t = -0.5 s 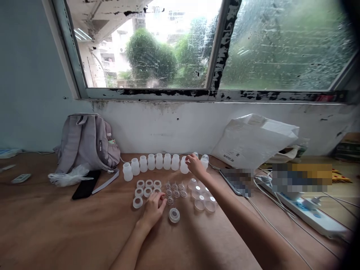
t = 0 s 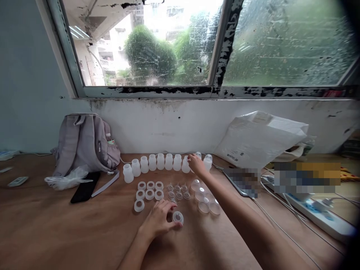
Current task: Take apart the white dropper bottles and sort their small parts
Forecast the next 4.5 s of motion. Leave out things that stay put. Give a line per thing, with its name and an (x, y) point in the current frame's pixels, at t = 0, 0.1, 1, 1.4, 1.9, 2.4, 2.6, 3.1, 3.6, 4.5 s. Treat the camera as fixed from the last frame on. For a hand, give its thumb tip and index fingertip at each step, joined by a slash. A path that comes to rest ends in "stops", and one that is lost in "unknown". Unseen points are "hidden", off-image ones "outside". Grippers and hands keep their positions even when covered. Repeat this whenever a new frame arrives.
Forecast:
white plastic bottle: (198, 166) (198, 166) (198, 166) (198, 166) (198, 166) (198, 166) (198, 166) (198, 166) (197, 165) (190, 173)
white screw ring: (178, 219) (177, 219) (171, 209) (172, 215) (163, 210) (157, 209) (154, 208) (150, 206) hidden hidden
clear silicone nipple: (178, 216) (178, 216) (175, 208) (176, 212) (181, 206) stops
clear dome cap: (198, 154) (198, 154) (198, 154) (198, 154) (198, 154) (198, 154) (198, 154) (198, 154) (198, 155) (205, 164)
white screw ring: (199, 160) (199, 160) (199, 160) (199, 160) (199, 160) (199, 160) (199, 160) (199, 160) (199, 162) (199, 168)
left hand: (182, 226)/(179, 208) (183, 235)/(180, 211) (172, 215)/(177, 202) (175, 222)/(179, 209) (168, 216)/(168, 205) (162, 214)/(161, 204) (158, 214)/(157, 204) (149, 210)/(153, 199) (161, 203)/(164, 195) (167, 205)/(166, 195)
right hand: (190, 160)/(187, 159) (190, 161)/(187, 159) (175, 212)/(174, 207) (180, 217)/(176, 213) (182, 208)/(180, 204) (183, 205)/(182, 201) (183, 206)/(181, 201) (184, 206)/(181, 199) (194, 165)/(191, 158) (200, 166)/(201, 160)

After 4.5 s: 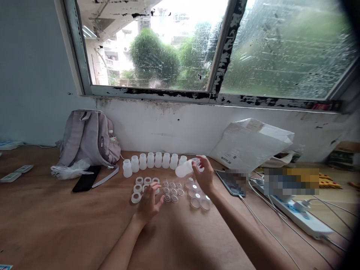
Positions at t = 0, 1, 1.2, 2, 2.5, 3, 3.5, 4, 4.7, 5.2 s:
white plastic bottle: (184, 170) (167, 203) (166, 205) (164, 211) (169, 205) (169, 199) (168, 199) (164, 197) stops
clear dome cap: (199, 163) (185, 201) (186, 202) (186, 207) (188, 201) (186, 197) (187, 197) (210, 189) (217, 202) (219, 203)
white screw ring: (193, 165) (181, 202) (182, 203) (181, 208) (183, 201) (182, 198) (181, 197) (175, 192) (176, 194) (176, 189)
clear silicone nipple: hidden (186, 201) (186, 202) (186, 207) (188, 200) (186, 197) (186, 197) (180, 190) (181, 192) (180, 187)
left hand: (162, 196)/(162, 187) (172, 213)/(171, 199) (170, 211)/(172, 202) (165, 211)/(172, 212) (172, 211)/(173, 196) (165, 201)/(172, 194) (165, 202)/(169, 192) (165, 201)/(166, 188) (166, 202)/(166, 188) (169, 202)/(167, 189)
right hand: (194, 163)/(195, 158) (190, 192)/(191, 203) (191, 195)/(192, 206) (190, 203)/(186, 204) (194, 193)/(189, 198) (192, 189)/(189, 199) (192, 186)/(191, 197) (209, 188)/(213, 185) (215, 194)/(217, 189) (172, 185)/(177, 191)

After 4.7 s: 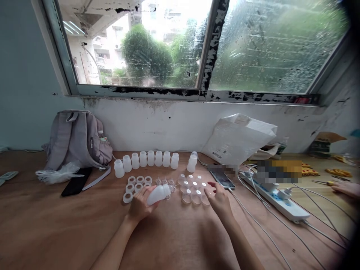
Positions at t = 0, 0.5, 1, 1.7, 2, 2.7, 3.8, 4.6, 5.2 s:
white plastic bottle: (156, 196) (156, 194) (161, 202) (153, 201) (157, 204) (158, 202) (149, 183) (182, 162) (182, 162)
white screw ring: (166, 191) (166, 187) (174, 194) (164, 186) (170, 191) (170, 188) (160, 206) stops
clear silicone nipple: (171, 189) (170, 184) (177, 190) (168, 181) (174, 187) (174, 183) (160, 203) stops
left hand: (157, 199)/(157, 186) (159, 200)/(157, 187) (162, 201)/(166, 201) (149, 191)/(161, 198) (156, 194)/(166, 205) (156, 194)/(166, 203) (151, 188)/(148, 179) (164, 214)/(163, 199) (160, 212)/(159, 200)
right hand: (204, 188)/(206, 184) (162, 183)/(167, 188) (168, 185)/(172, 193) (175, 180)/(172, 183) (176, 180)/(176, 186) (178, 179)/(175, 180) (164, 190)/(163, 183) (185, 158)/(183, 157) (185, 159)/(183, 156)

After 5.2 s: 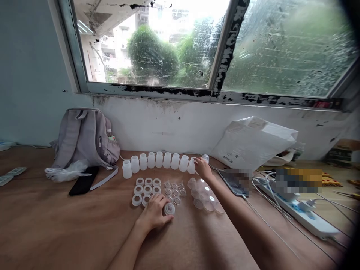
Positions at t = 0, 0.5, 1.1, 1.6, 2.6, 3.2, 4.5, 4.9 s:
white screw ring: (169, 210) (166, 203) (170, 207) (168, 207) (158, 201) hidden hidden (158, 199)
clear silicone nipple: (170, 208) (170, 202) (172, 206) (173, 206) (183, 201) stops
left hand: (172, 218)/(170, 205) (165, 207)/(170, 195) (171, 213)/(173, 201) (169, 213)/(173, 201) (158, 204)/(162, 193) (167, 207)/(173, 202) (168, 207)/(173, 204) (173, 209)/(175, 196)
right hand: (196, 162)/(193, 158) (169, 205)/(168, 198) (176, 205)/(171, 205) (176, 211)/(171, 205) (183, 202)/(182, 197) (187, 203)/(184, 199) (204, 161)/(206, 154) (204, 159)/(207, 155)

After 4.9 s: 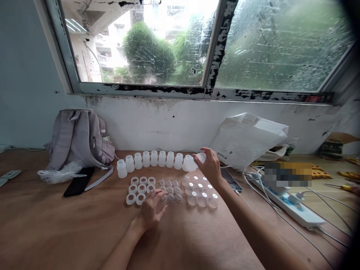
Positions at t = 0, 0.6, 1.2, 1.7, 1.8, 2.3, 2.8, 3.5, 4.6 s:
white plastic bottle: (192, 164) (165, 206) (164, 216) (160, 207) (159, 204) (162, 203) (166, 200) (173, 210) (165, 207)
clear dome cap: (202, 157) (183, 200) (185, 205) (210, 180) (212, 177) (216, 183) stops
white screw ring: (199, 159) (178, 201) (180, 208) (171, 192) (169, 189) (170, 188) (172, 185) (181, 200) (178, 193)
clear silicone nipple: hidden (182, 200) (184, 206) (174, 187) (173, 184) (173, 183) (175, 179) (185, 196) (182, 190)
left hand: (165, 206)/(167, 194) (170, 214)/(168, 197) (166, 205)/(171, 221) (158, 196)/(167, 209) (156, 194)/(167, 204) (158, 194)/(168, 201) (169, 205)/(171, 200) (175, 221)/(174, 212) (162, 206)/(172, 210)
right hand: (195, 157)/(199, 152) (182, 188)/(184, 200) (187, 197)/(187, 208) (210, 178)/(211, 174) (211, 176)/(216, 172) (213, 183)/(214, 179) (210, 177)/(208, 175) (178, 194)/(177, 196) (185, 189)/(185, 190)

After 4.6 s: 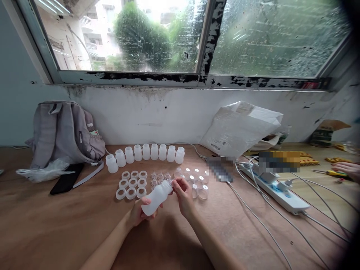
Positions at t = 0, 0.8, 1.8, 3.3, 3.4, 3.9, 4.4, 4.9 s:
white plastic bottle: (154, 201) (156, 202) (155, 185) (192, 157) (191, 159) (189, 158) stops
white screw ring: (166, 187) (169, 188) (157, 207) stops
clear silicone nipple: (171, 183) (174, 182) (157, 204) stops
left hand: (150, 200)/(161, 203) (152, 201)/(163, 207) (155, 194)/(150, 180) (162, 211)/(163, 204) (161, 210)/(162, 205) (162, 209)/(162, 204) (163, 208)/(162, 201) (159, 213)/(161, 202)
right hand: (173, 182)/(174, 184) (177, 179)/(175, 177) (164, 194)/(167, 179) (193, 156)/(198, 151) (192, 158)/(196, 153) (189, 159)/(190, 151) (168, 194)/(165, 190) (158, 208)/(158, 203)

